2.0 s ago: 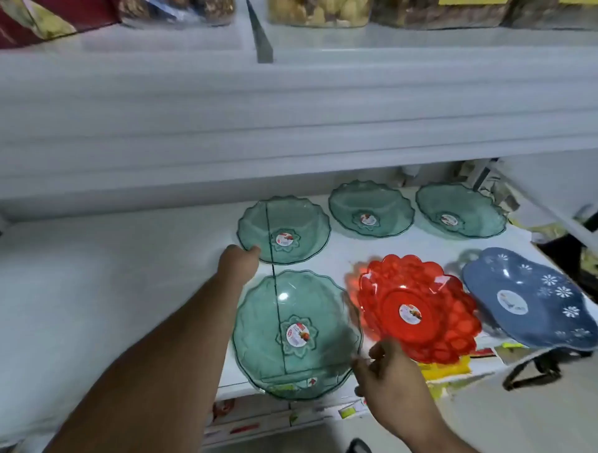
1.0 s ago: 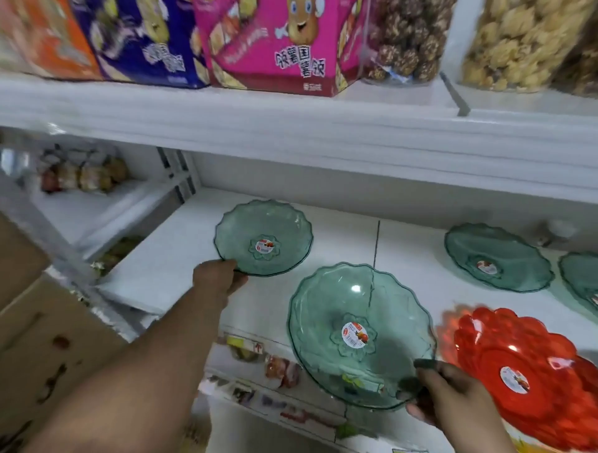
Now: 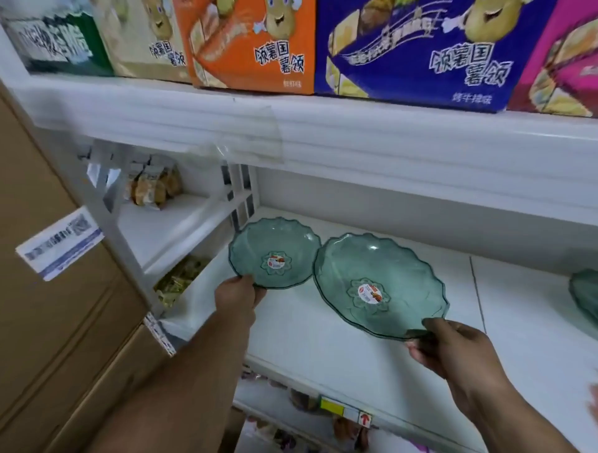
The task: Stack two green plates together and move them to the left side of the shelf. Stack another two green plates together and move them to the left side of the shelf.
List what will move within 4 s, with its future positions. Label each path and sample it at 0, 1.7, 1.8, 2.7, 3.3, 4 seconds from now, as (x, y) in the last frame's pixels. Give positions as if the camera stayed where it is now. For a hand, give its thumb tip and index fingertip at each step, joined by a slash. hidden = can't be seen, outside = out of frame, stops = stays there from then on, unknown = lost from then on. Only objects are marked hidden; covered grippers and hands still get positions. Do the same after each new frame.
translucent green plate: (275, 253) (277, 226) stops
translucent green plate: (379, 286) (277, 223) stops
right hand: (426, 324)/(414, 332) (303, 255)/(301, 258) (314, 252)/(314, 261) outside outside outside

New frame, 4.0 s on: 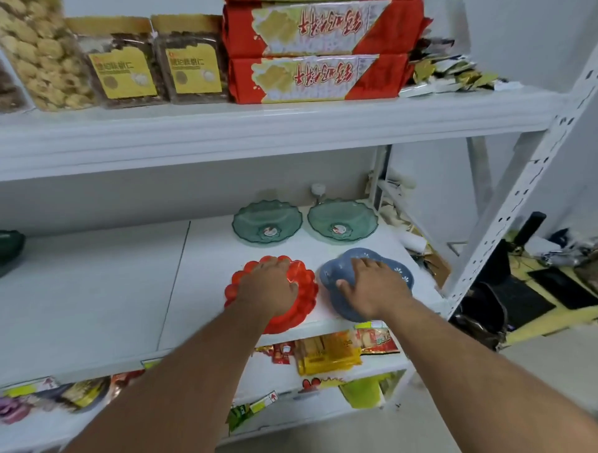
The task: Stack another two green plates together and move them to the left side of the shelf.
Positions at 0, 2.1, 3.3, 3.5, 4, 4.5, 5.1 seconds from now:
translucent green plate: (267, 221) (237, 230) (37, 326) (12, 330) (21, 294) (60, 262) (68, 251)
translucent green plate: (342, 219) (331, 214) (198, 264) (171, 267) (158, 244) (147, 230) (102, 228)
left hand: (297, 280)/(288, 257) (226, 251)/(227, 246) outside outside outside (11, 289)/(19, 286) (28, 275)/(32, 271)
right hand: (340, 280)/(356, 262) (358, 228)/(361, 225) (226, 285)/(229, 285) (199, 284)/(199, 291) (185, 257)/(179, 262) (167, 246)/(162, 249) (116, 242)/(116, 245)

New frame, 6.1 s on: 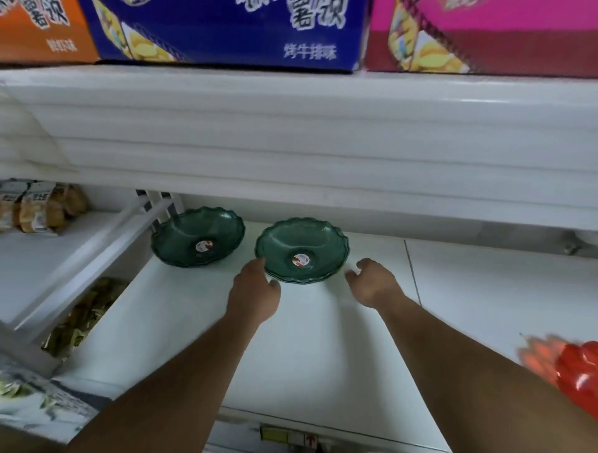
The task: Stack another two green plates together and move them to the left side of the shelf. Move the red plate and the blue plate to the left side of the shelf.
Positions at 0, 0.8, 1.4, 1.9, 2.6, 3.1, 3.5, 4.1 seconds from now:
red scalloped plate: (577, 375) (577, 375) (577, 375) (577, 375) (571, 393) (553, 398) (527, 443) outside
blue flower-patterned plate: outside outside outside outside outside outside outside (597, 444)
left hand: (275, 279)/(262, 259) (494, 372)/(461, 320) outside outside outside outside outside outside
right hand: (349, 269)/(357, 273) (529, 387)/(526, 335) outside outside outside outside outside outside

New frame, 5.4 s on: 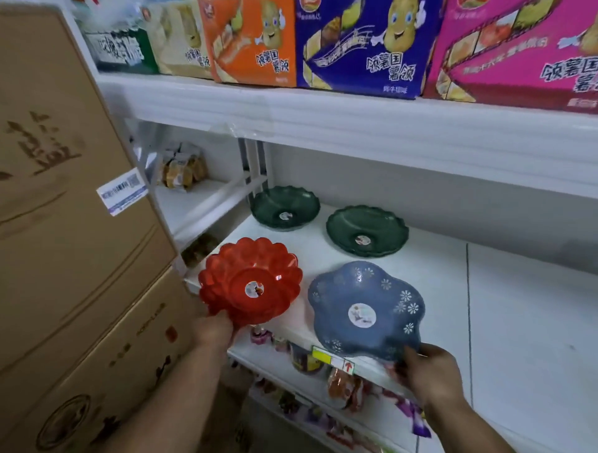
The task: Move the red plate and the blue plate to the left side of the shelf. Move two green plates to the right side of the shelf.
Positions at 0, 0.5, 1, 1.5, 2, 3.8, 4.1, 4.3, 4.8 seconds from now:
translucent green plate: (367, 232) (367, 232) (367, 232) (367, 232) (367, 232) (364, 233) (363, 233) (365, 234) (395, 233)
translucent green plate: (367, 230) (367, 230) (367, 230) (367, 230) (367, 230) (365, 231) (364, 232) (365, 233) (395, 231)
red scalloped plate: (250, 280) (254, 268) (253, 266) (248, 265) (247, 265) (263, 256) stops
blue flower-patterned plate: (365, 311) (352, 299) (345, 300) (343, 301) (339, 303) (342, 298) stops
left hand: (228, 313)/(235, 316) (231, 295)/(238, 295) (230, 289)/(235, 291) (226, 290)/(232, 295) (229, 281)/(223, 286) unknown
right hand: (402, 343)/(404, 369) (378, 335)/(372, 347) (365, 333)/(359, 342) (360, 333)/(354, 342) (352, 339)/(344, 353) (387, 253)/(382, 255) (379, 257)/(374, 256) (378, 251)/(374, 256) (420, 252)/(415, 256)

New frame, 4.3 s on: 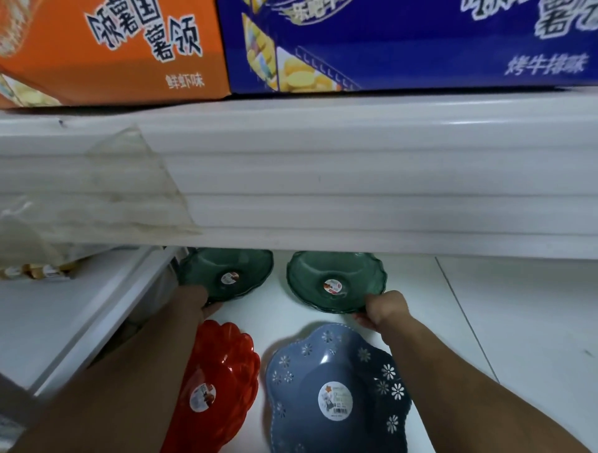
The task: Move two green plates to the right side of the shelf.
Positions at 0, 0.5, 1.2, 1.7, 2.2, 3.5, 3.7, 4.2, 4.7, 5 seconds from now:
translucent green plate: hidden (236, 267) (388, 278) (540, 310) outside (577, 292) (574, 292) (568, 284) stops
translucent green plate: hidden (236, 265) (388, 275) (540, 307) outside (576, 290) (573, 290) (567, 282) stops
translucent green plate: (336, 281) (374, 276) (573, 319) outside outside outside outside outside stops
translucent green plate: (336, 279) (374, 274) (573, 316) outside outside outside outside outside stops
right hand: (362, 303)/(359, 310) (421, 299)/(417, 306) outside outside outside outside outside outside outside outside

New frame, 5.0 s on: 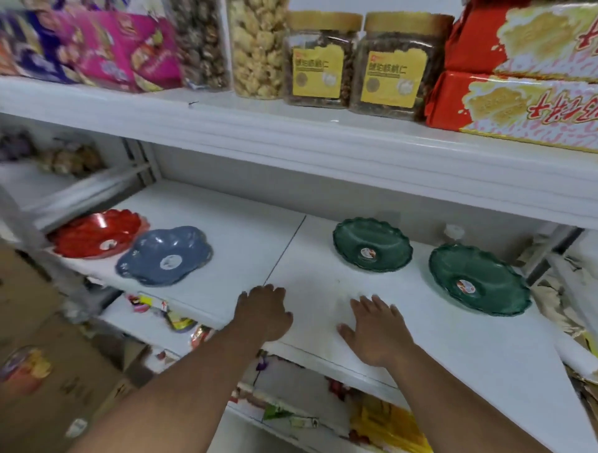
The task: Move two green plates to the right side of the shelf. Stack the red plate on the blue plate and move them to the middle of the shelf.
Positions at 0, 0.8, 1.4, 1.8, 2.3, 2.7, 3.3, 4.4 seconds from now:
red scalloped plate: (97, 234) (97, 234) (97, 234) (97, 234) (107, 227) (114, 223) (170, 253) (190, 259)
blue flower-patterned plate: (164, 255) (164, 255) (164, 255) (164, 255) (186, 268) (187, 268) (188, 277) (204, 270)
left hand: (292, 311)/(282, 285) (126, 338)/(117, 314) (92, 284)/(86, 277) (67, 250)/(55, 260) unknown
right hand: (340, 320)/(353, 295) (189, 336)/(211, 306) (158, 283)/(180, 264) (166, 267)/(184, 259) (181, 268)/(173, 275) (187, 266)/(177, 273) (184, 266)/(174, 270) (203, 264)/(193, 270)

